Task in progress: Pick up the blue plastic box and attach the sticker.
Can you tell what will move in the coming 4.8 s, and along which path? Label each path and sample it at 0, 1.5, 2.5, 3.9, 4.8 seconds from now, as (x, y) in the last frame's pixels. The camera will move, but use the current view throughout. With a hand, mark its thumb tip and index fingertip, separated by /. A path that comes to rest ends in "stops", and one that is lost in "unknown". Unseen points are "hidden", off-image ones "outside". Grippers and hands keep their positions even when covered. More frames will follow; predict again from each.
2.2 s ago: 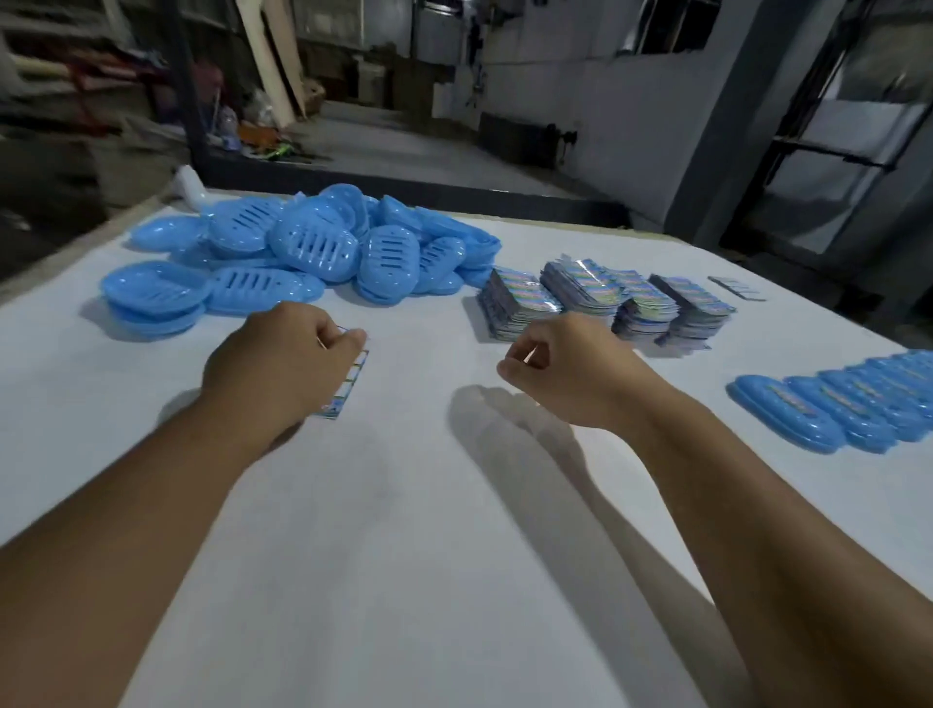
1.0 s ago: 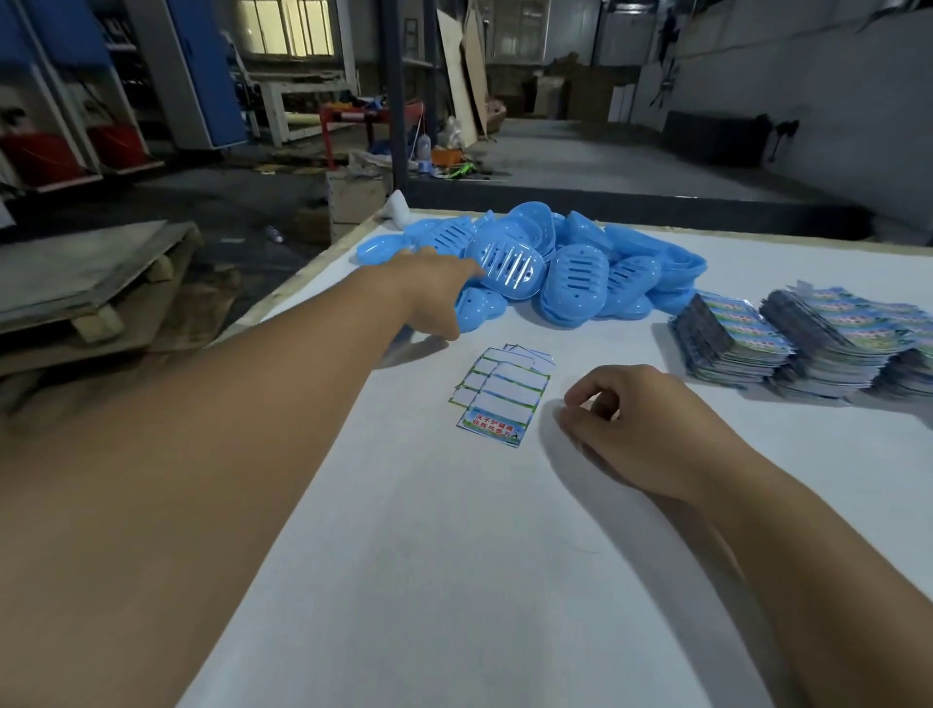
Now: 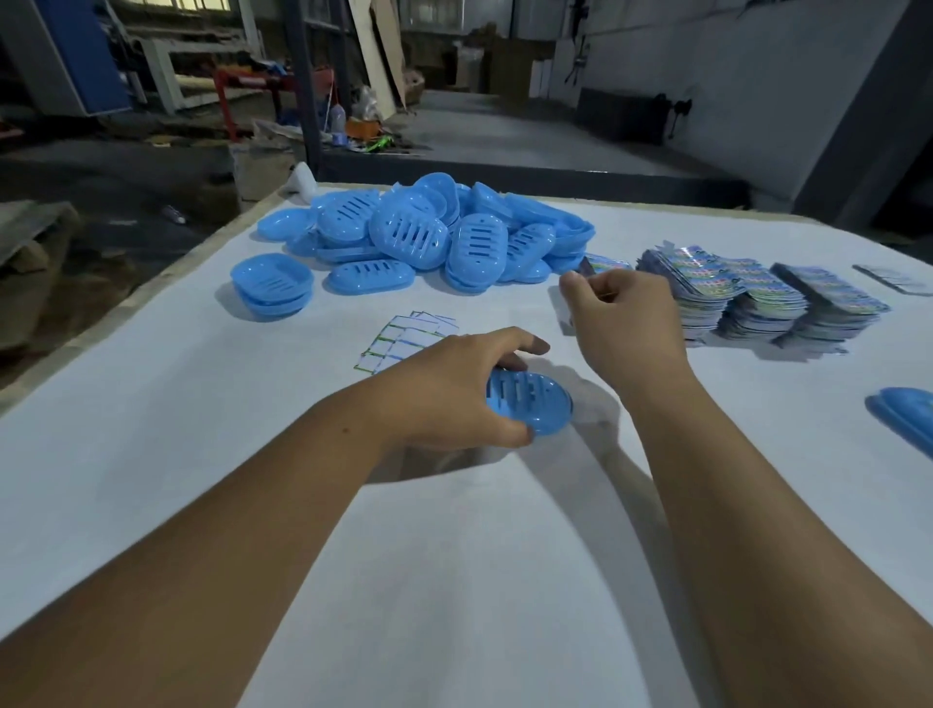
nearly empty sticker sheet: (413, 343) (458, 290) (484, 280) (466, 283) (419, 332)
small colorful sticker: hidden (454, 333) (483, 320) (486, 317) (507, 319)
left hand: (534, 433)/(551, 347) (451, 293)/(440, 271) (465, 307)/(456, 267) (436, 310)/(422, 283) (389, 335)/(373, 315)
right hand: (572, 269)/(574, 311) (467, 325)/(483, 352) (494, 304)/(527, 327) (500, 312)/(500, 335) (515, 310)/(516, 317)

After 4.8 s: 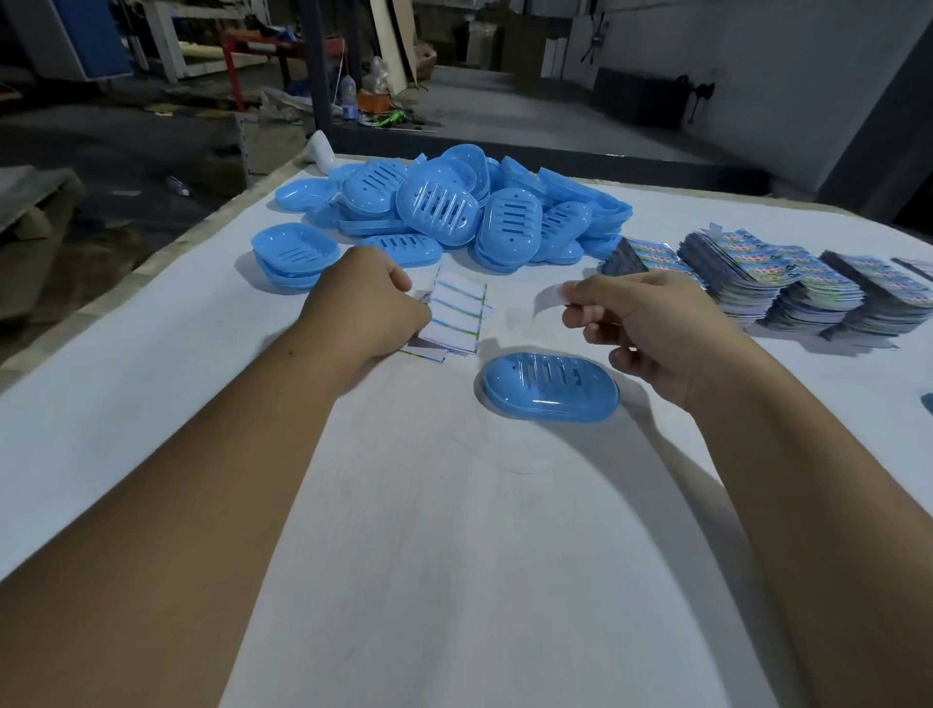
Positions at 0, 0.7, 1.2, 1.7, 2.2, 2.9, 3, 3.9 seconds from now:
nearly empty sticker sheet: (455, 311) (458, 323) (460, 332) stops
small colorful sticker: (551, 299) (532, 319) (535, 305) (538, 299) (545, 305) (561, 360) (566, 366) (558, 374)
left hand: (422, 312)/(406, 291) (528, 293)/(527, 303) (538, 278)/(519, 297) (516, 277)/(493, 303) (522, 282)/(500, 306) (565, 345)/(510, 361) (569, 353)/(511, 368) (544, 357)/(501, 363)
right hand: (562, 290)/(561, 298) (534, 308)/(544, 328) (542, 270)/(530, 306) (558, 293)/(569, 323) (559, 292)/(569, 320) (545, 347)/(589, 372) (546, 354)/(592, 377) (549, 368)/(594, 382)

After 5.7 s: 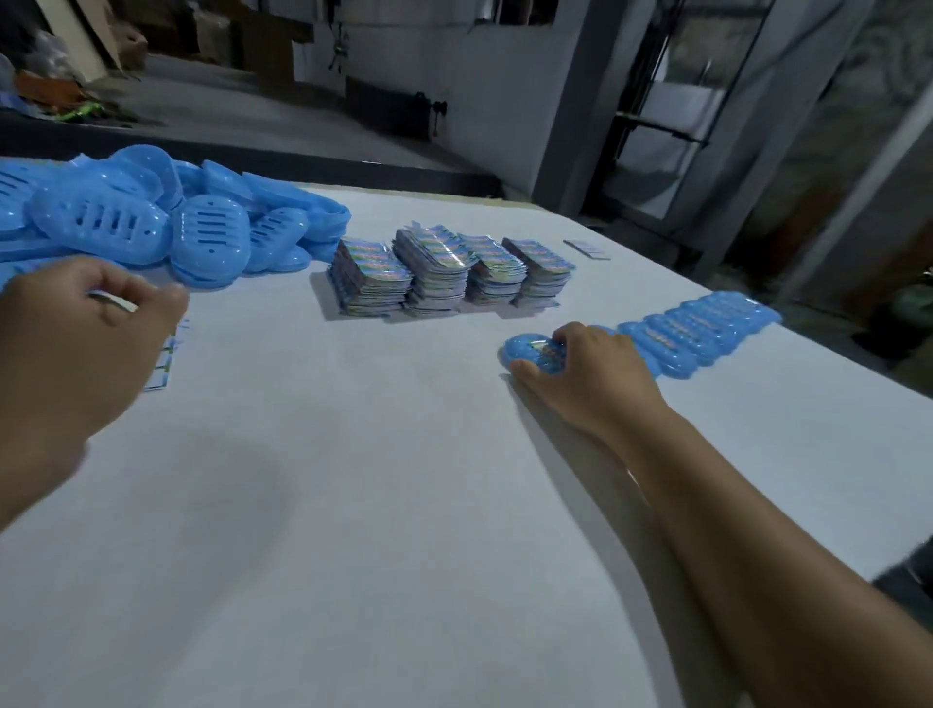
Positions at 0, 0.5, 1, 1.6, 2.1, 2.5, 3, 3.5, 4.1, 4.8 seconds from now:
blue plastic soap box: (551, 358) (607, 349) (517, 336) stops
blue plastic soap box: outside outside outside outside outside (180, 293) (239, 347) (246, 370) (241, 368) (206, 369)
colorful sticker sheet: (375, 260) (375, 260) (375, 260) (375, 260) (375, 260) (375, 260) (375, 260) (375, 260) (384, 273) (200, 301)
small colorful sticker: (547, 349) (601, 341) (611, 341) (611, 341) (611, 341) (611, 341) (611, 341) (611, 341) (611, 341) hidden
right hand: (517, 355)/(554, 351) (583, 347)/(621, 330) (405, 355)/(422, 364) (268, 337)/(273, 346) (265, 329)/(272, 340) (215, 365)/(235, 255) (257, 379)/(268, 317) (345, 281)/(346, 248) (384, 278)/(386, 291) (159, 337)/(194, 308)

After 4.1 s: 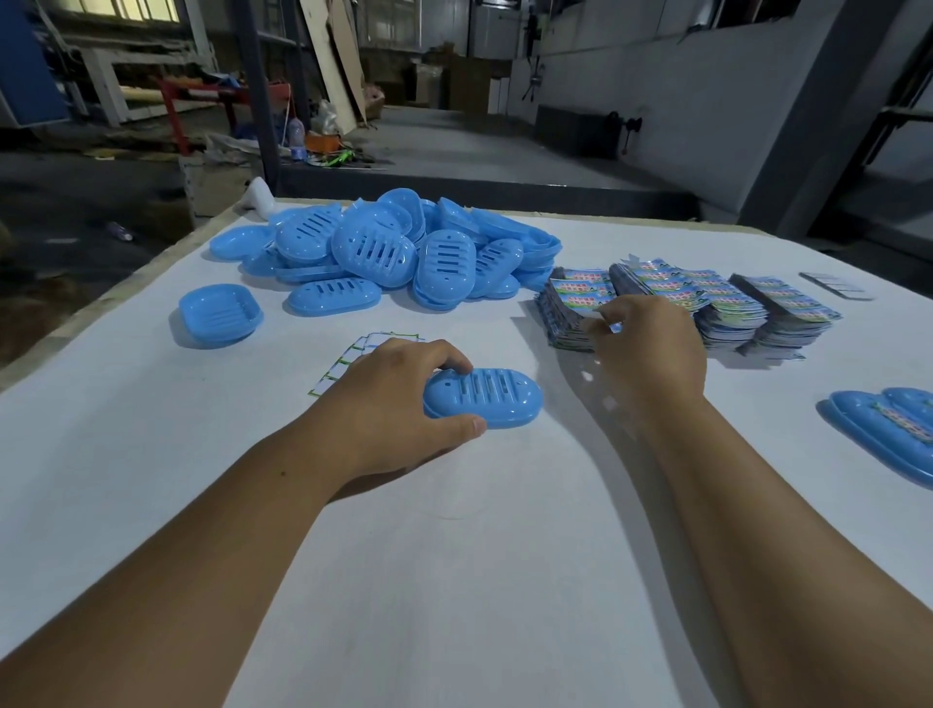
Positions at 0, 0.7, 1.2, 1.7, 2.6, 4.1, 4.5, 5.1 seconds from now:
colorful sticker sheet: (598, 309) (452, 332) (494, 367) (486, 368) (483, 377) hidden hidden hidden
small colorful sticker: hidden (428, 297) (481, 319) (479, 321) (479, 328) (477, 349) stops
left hand: (485, 424)/(471, 365) (407, 304)/(414, 334) (437, 314)/(449, 337) (450, 314)/(458, 340) (444, 321)/(449, 348) (476, 342)/(480, 356) (468, 336)/(476, 350) (460, 321)/(456, 337)
right hand: (600, 316)/(598, 328) (432, 366)/(451, 340) (503, 310)/(535, 308) (494, 319)/(503, 322) (490, 319)/(486, 340) (484, 336)/(490, 355) (472, 332)/(478, 351) (484, 334)/(498, 359)

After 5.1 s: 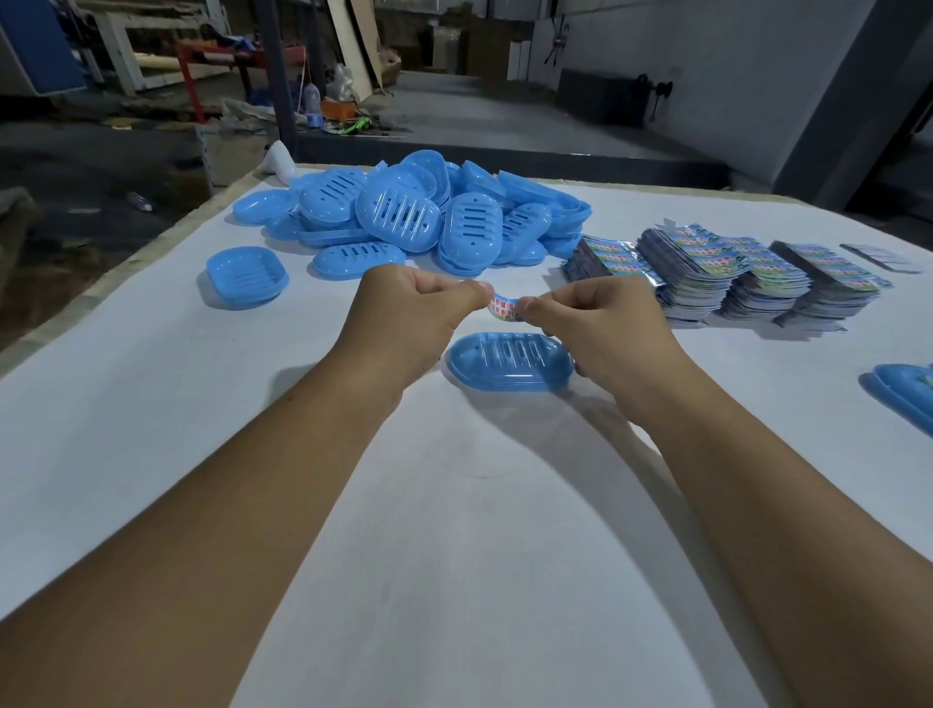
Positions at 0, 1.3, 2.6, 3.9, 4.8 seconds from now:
blue plastic soap box: (509, 362) (522, 366) (519, 365) (510, 360) (862, 401)
small colorful sticker: (504, 307) (510, 342) (512, 346) (510, 346) (836, 384)
left hand: (492, 282)/(487, 299) (496, 328)/(471, 356) (494, 327)/(467, 356) (487, 282)/(456, 322) (452, 294)/(423, 299)
right hand: (515, 296)/(529, 322) (515, 337)/(556, 338) (518, 343)/(543, 344) (527, 308)/(552, 324) (790, 391)/(843, 379)

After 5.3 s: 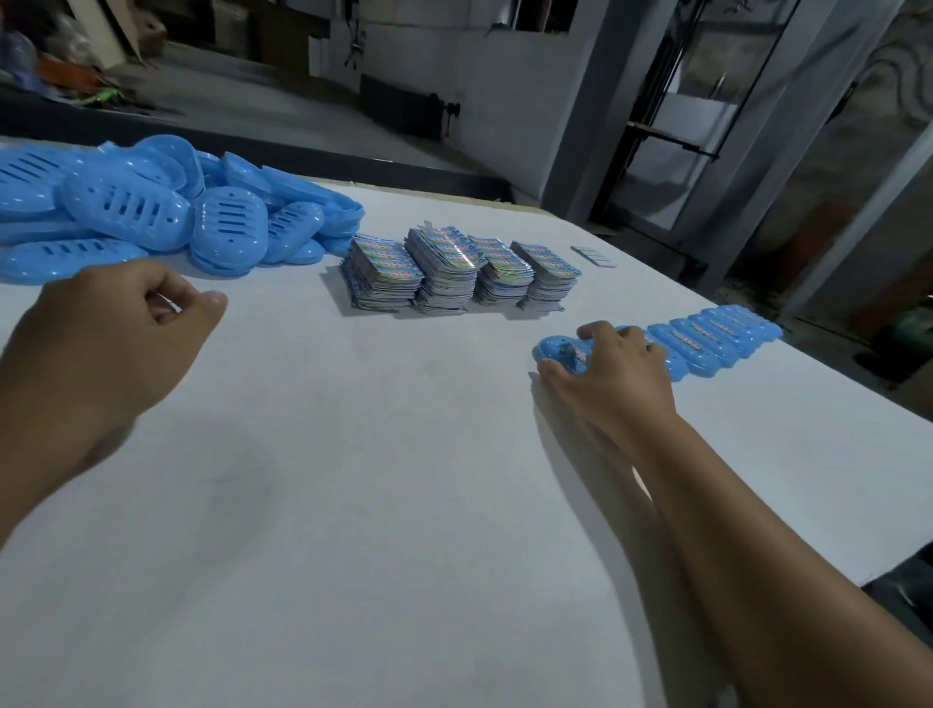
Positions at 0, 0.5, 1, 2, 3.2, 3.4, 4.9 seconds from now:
blue plastic soap box: (580, 361) (495, 352) stops
blue plastic soap box: (229, 226) (229, 226) (229, 226) (249, 261) (259, 376) stops
colorful sticker sheet: (25, 394) (25, 394) (25, 394) (25, 394) (25, 394) (20, 402) (211, 301)
left hand: (182, 306)/(153, 310) (125, 288)/(109, 308) (127, 294)/(109, 314) (155, 278)/(126, 258) (137, 316)/(49, 327) (142, 392)/(48, 364) (209, 283)/(221, 304)
right hand: (548, 357)/(581, 332) (307, 318)/(323, 321) (239, 289)/(276, 261) (251, 312)/(274, 225) (275, 356)/(266, 321) (277, 346)/(269, 317) (264, 285)/(296, 289)

